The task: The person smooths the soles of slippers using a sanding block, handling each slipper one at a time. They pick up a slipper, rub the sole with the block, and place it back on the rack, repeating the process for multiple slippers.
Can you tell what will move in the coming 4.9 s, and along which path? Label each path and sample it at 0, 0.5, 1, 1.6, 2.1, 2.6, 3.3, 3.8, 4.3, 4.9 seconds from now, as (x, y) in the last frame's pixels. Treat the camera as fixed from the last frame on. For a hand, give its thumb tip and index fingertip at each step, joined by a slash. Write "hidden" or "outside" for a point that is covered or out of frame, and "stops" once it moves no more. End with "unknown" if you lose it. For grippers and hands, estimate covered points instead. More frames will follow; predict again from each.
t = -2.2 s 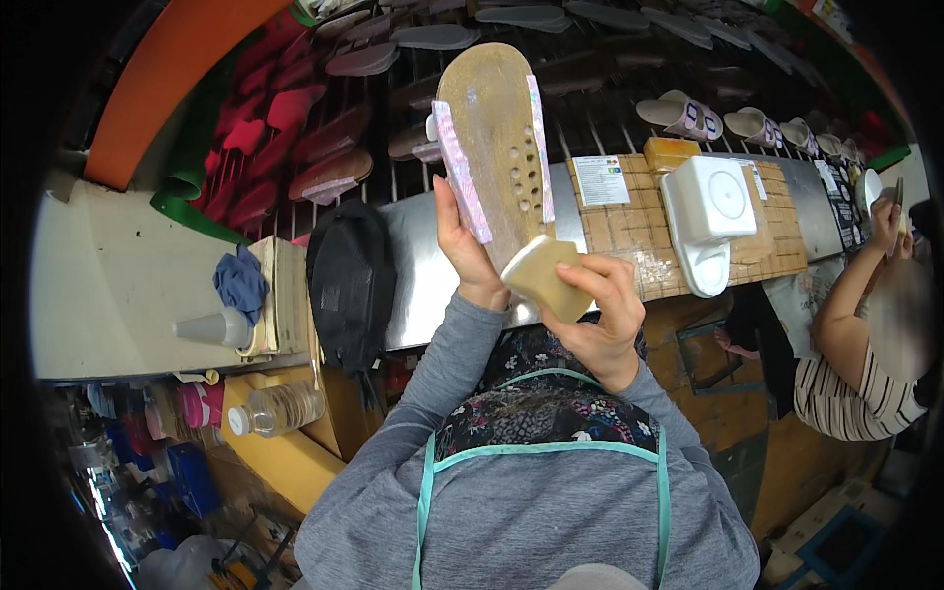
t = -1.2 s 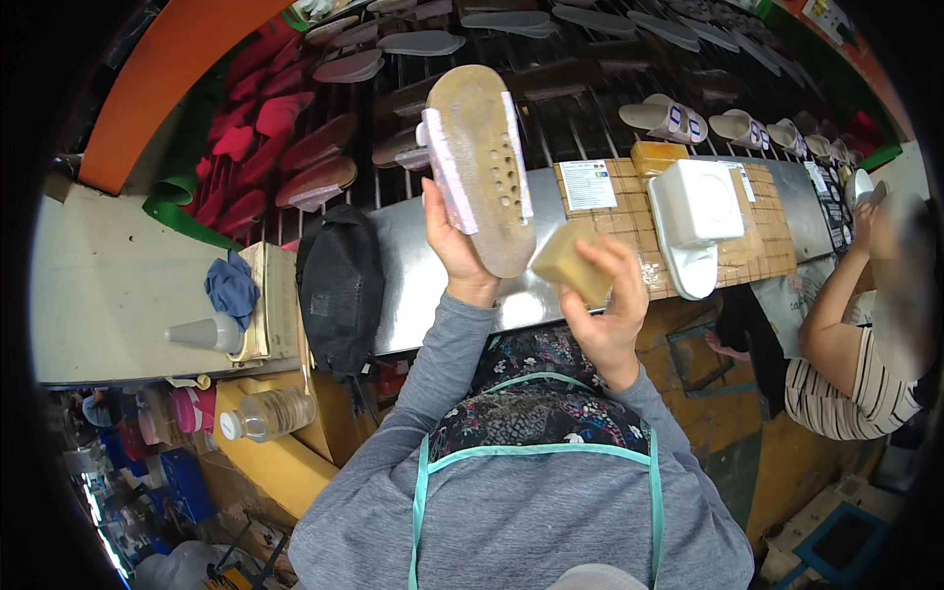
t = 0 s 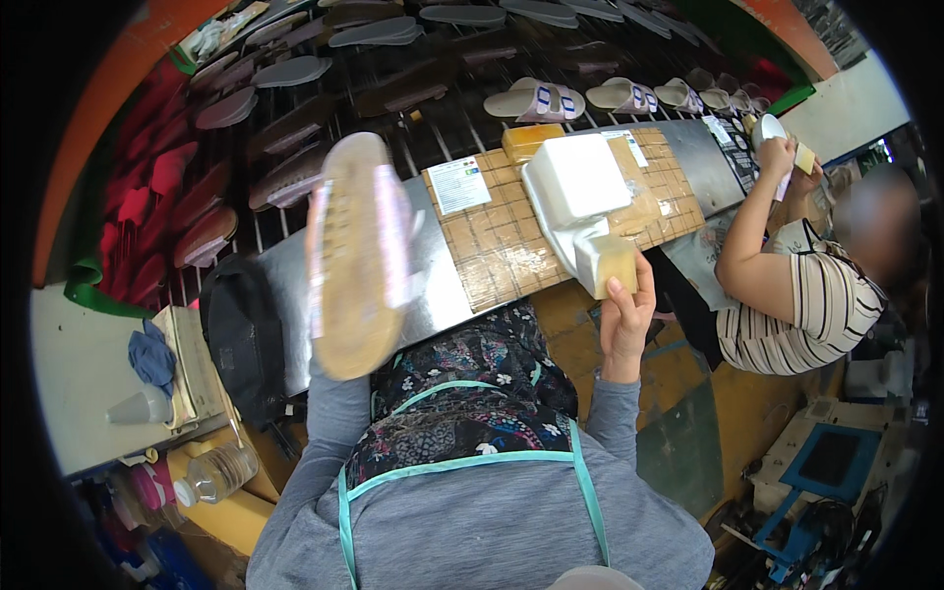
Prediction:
slipper with pink patterned straps: (357, 254) (411, 271) (418, 288) (414, 258) (401, 217) (385, 216) (334, 206) (399, 232) (349, 224) (341, 240)
yellow sponge block with white edge: (614, 267) (445, 352) (430, 261) (428, 293) (424, 331) (413, 306) (405, 274) (438, 260) (432, 320) (450, 290)
left hand: (332, 223)/(361, 181) (353, 209)/(393, 212) (373, 221)/(408, 238) (370, 186)/(402, 207) (350, 137)/(379, 154) (321, 147)/(354, 156) (245, 179)/(286, 177) (326, 167)/(365, 172) (260, 198)/(300, 164) (254, 217)/(305, 173)
right hand: (610, 278)/(624, 245) (471, 363)/(439, 338) (447, 291)/(433, 254) (450, 319)/(427, 291) (449, 346)/(419, 332) (440, 323)/(407, 303) (420, 304)/(410, 259) (450, 290)/(451, 236) (434, 346)/(447, 315) (443, 314)/(461, 292)

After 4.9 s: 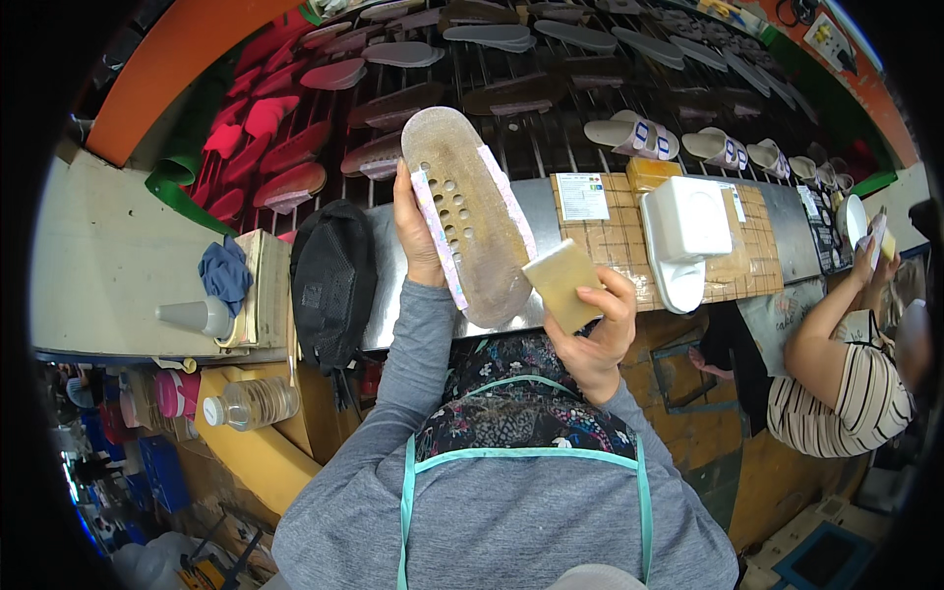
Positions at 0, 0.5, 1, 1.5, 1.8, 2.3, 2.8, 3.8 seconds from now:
slipper with pink patterned straps: (466, 215) (518, 240) (538, 226) (586, 259) (579, 239) (523, 136) stops
yellow sponge block with white edge: (566, 285) (547, 266) (550, 287) (629, 222) (639, 217) (704, 291) (692, 328) (703, 331)
left hand: (388, 169)/(444, 144) (473, 179)/(514, 195) (491, 166)/(519, 185) (558, 193)/(563, 237) (528, 175)/(548, 202) (471, 136)/(477, 132) (464, 147)/(440, 143) (479, 161)/(459, 145)
right hand: (550, 306)/(580, 288) (543, 290)/(557, 259) (540, 314)/(560, 284) (608, 247)/(646, 226) (621, 241)/(652, 219) (687, 307)/(724, 296) (680, 339)/(701, 327) (701, 348)/(708, 329)

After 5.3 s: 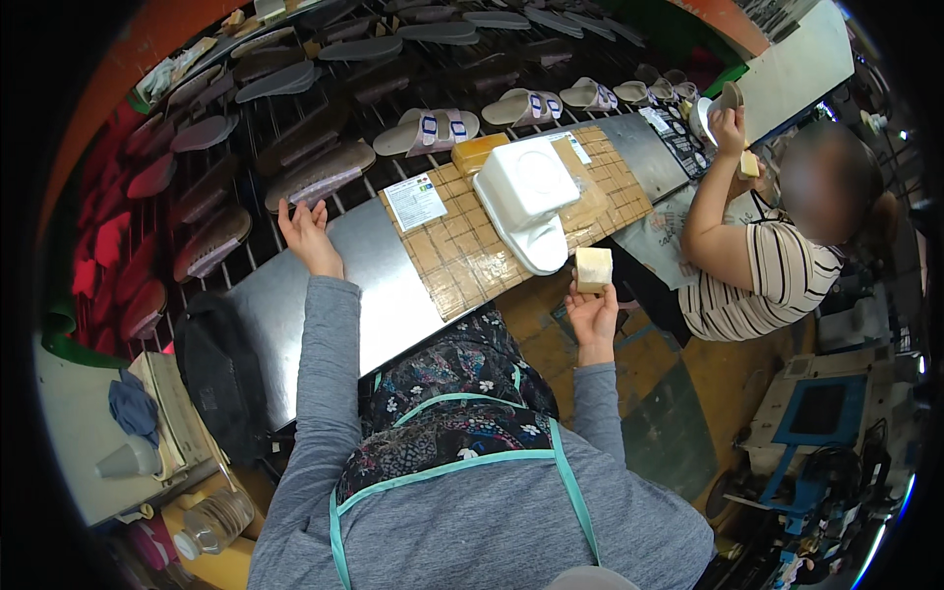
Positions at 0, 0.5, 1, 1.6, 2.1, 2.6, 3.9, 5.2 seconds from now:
yellow sponge block with white edge: (593, 270) (583, 264) (586, 258) (587, 263) (630, 165) (594, 156) (597, 133) hidden
left hand: (301, 205)/(283, 198) (301, 203)/(283, 196) (302, 202)/(284, 196) (301, 202)/(283, 196) (301, 205)/(282, 197) (301, 206)/(282, 199) (310, 204)/(289, 198) (325, 252)/(331, 274)
right hand: (607, 276)/(585, 266) (591, 274)/(577, 266) (584, 264)/(603, 261) (582, 274)/(599, 266) (643, 175)/(627, 171) (620, 152)/(618, 158) (615, 154)/(655, 135) (382, 285)/(358, 238)

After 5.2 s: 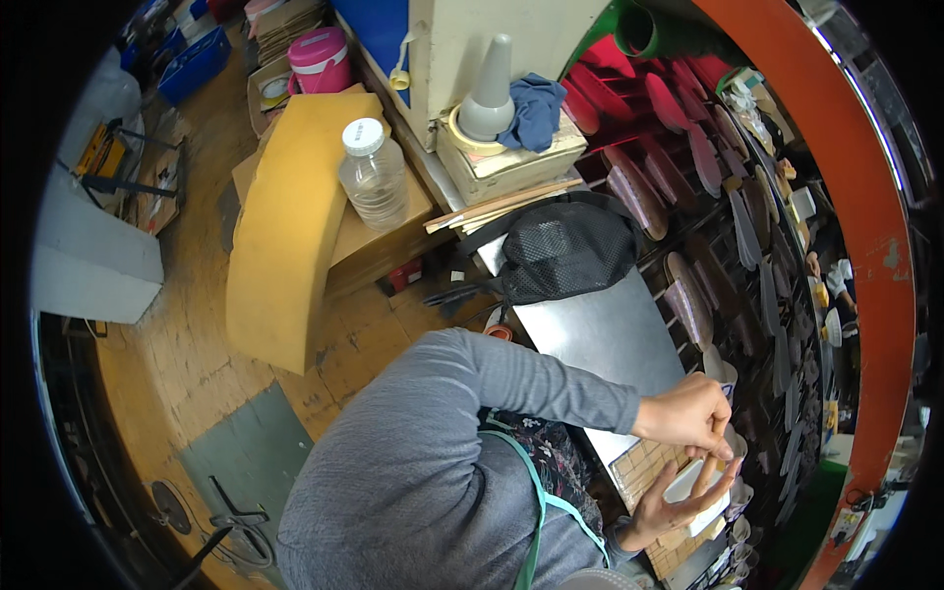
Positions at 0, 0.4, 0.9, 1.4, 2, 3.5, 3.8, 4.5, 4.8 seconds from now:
long yellow foam sheet: (288, 229) (288, 229) (287, 214) (252, 138) (251, 178) (181, 187) (106, 198) (181, 134) (184, 130)
yellow sponge block: hidden hidden hidden hidden hidden hidden hidden (326, 159) (305, 163)
left hand: (727, 452)/(707, 448) outside (314, 249)/(300, 190) (237, 196)/(224, 144) (273, 200)/(266, 140) (218, 256)/(213, 256) (185, 240)/(182, 239) (360, 132)/(348, 118) (307, 183)/(285, 170)
right hand: (677, 464)/(733, 477) (645, 419)/(687, 406) (601, 410)/(614, 395) (607, 409)/(613, 398) (614, 409)/(619, 399) (432, 80)/(325, 42) (292, 66)/(199, 64) (339, 34)/(300, 11) (342, 44)/(301, 21)

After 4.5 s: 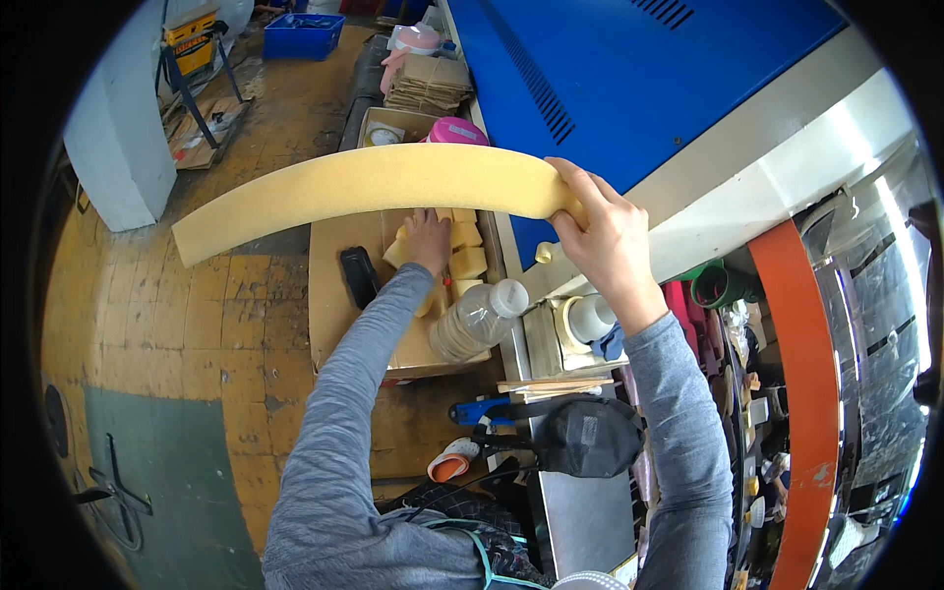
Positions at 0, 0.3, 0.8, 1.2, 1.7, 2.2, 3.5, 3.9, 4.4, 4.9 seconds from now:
long yellow foam sheet: (383, 181) (385, 179) (391, 233) (382, 277) (397, 310) (590, 448) stops
yellow sponge block: (403, 248) (425, 270) (319, 304) (357, 333) (421, 392) (615, 546) outside outside outside outside
left hand: (446, 243)/(442, 223) (416, 289)/(402, 264) (304, 316)/(292, 304) (350, 351)/(341, 334) (417, 403)/(407, 375) (617, 531)/(606, 538) (617, 487)/(617, 486) (615, 503)/(615, 503) (621, 516)/(622, 515) outside
right hand: (561, 208)/(552, 160) (551, 212)/(541, 165) (531, 225)/(505, 175) (559, 317)/(553, 260) (618, 514)/(653, 486) (599, 583)/(634, 563) outside outside outside outside

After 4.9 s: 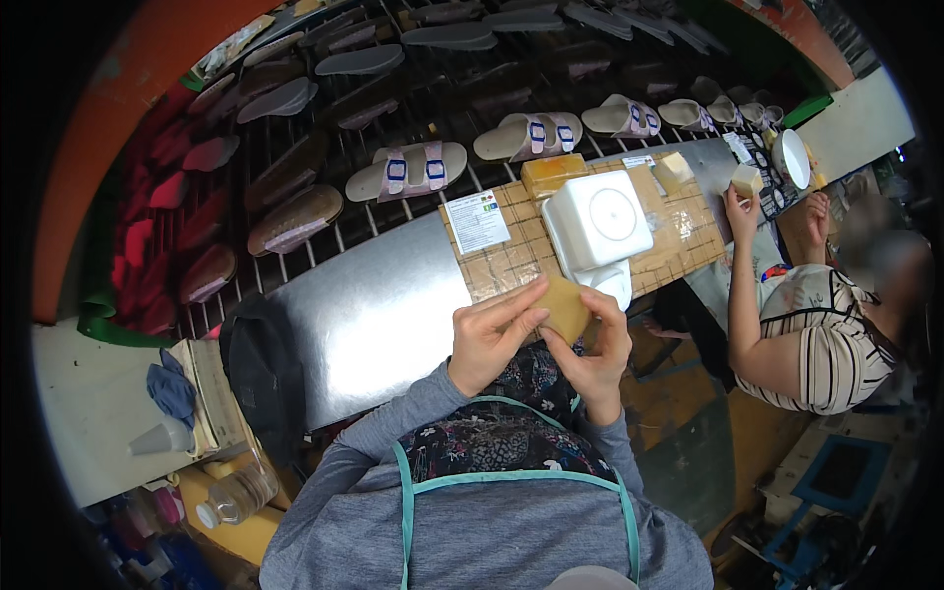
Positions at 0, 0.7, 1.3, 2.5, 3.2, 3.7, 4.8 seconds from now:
yellow sponge block: (562, 308) (657, 317) (648, 315) (567, 347) (539, 322) (532, 330) (542, 330)
slipper with pink straps and blue buckles: (406, 171) (409, 167) (452, 274) (449, 264) stops
left hand: (545, 314)/(543, 280) (404, 166)/(380, 161) (475, 315)/(468, 280) (535, 387)/(532, 302) (495, 312)/(527, 311) (524, 357)/(523, 295) (514, 346)/(526, 306)
right hand: (553, 326)/(583, 292) (664, 329)/(681, 307) (654, 324)/(665, 308) (561, 361)/(585, 351) (532, 350)/(563, 309) (528, 358)/(570, 303) (536, 354)/(572, 313)

